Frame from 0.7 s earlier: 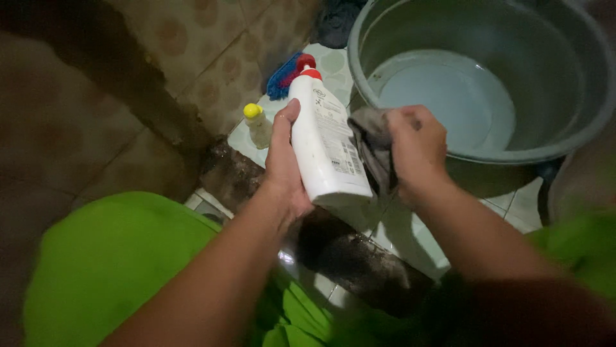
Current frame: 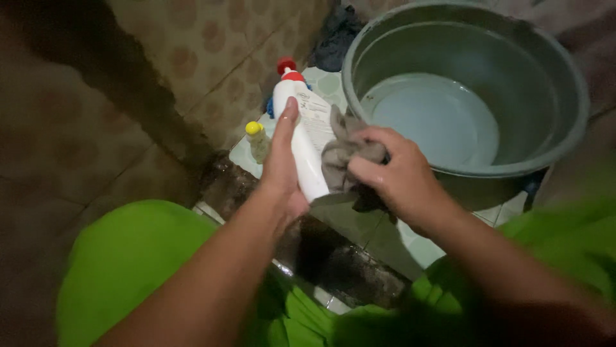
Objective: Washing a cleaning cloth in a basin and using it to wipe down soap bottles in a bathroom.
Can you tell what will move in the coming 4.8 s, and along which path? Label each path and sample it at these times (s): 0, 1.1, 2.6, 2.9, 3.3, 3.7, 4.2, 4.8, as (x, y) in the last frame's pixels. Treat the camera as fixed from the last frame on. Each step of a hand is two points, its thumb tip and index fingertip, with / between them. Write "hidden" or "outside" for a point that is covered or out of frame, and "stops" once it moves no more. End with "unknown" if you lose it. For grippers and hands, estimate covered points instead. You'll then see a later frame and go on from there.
white soap bottle with red pump: (308, 135) (309, 114) (308, 102) (317, 111) (332, 131) (321, 152) (296, 159) (236, 147)
grey-brown cleaning cloth: (348, 159) (378, 174) (354, 63) (354, 66) (364, 85) (351, 112) (324, 116) (305, 148)
left hand: (290, 100)/(338, 108) (288, 80)/(305, 91) (325, 134)/(289, 116) (329, 142)/(295, 118) (323, 134)/(311, 107) (337, 121)/(333, 106) (303, 114)/(303, 109) (221, 100)/(212, 99)
right hand: (356, 166)/(354, 140) (392, 150)/(380, 139) (318, 85)/(373, 56) (309, 82)/(356, 73) (332, 102)/(354, 86) (324, 142)/(326, 114) (300, 146)/(311, 118) (303, 156)/(302, 144)

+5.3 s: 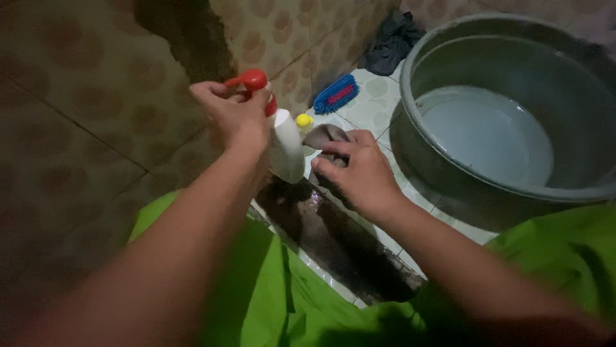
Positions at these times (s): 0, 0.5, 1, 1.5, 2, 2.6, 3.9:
white soap bottle with red pump: (281, 138) (276, 145) (275, 123) (276, 119) (279, 121) (284, 107) (288, 105)
grey-brown cleaning cloth: (329, 149) (330, 163) (331, 168) (332, 166) (324, 161) (326, 162) (332, 153)
left hand: (265, 92)/(227, 87) (269, 96)/(249, 86) (261, 85)/(253, 72) (261, 89)/(248, 76) (266, 99)/(252, 88) (276, 88)/(261, 75) (285, 78)/(269, 60)
right hand: (316, 164)/(325, 150) (327, 173)/(332, 158) (329, 193)/(329, 165) (329, 189)/(330, 162) (327, 187)/(326, 157) (328, 187)/(325, 160) (332, 176)/(332, 150)

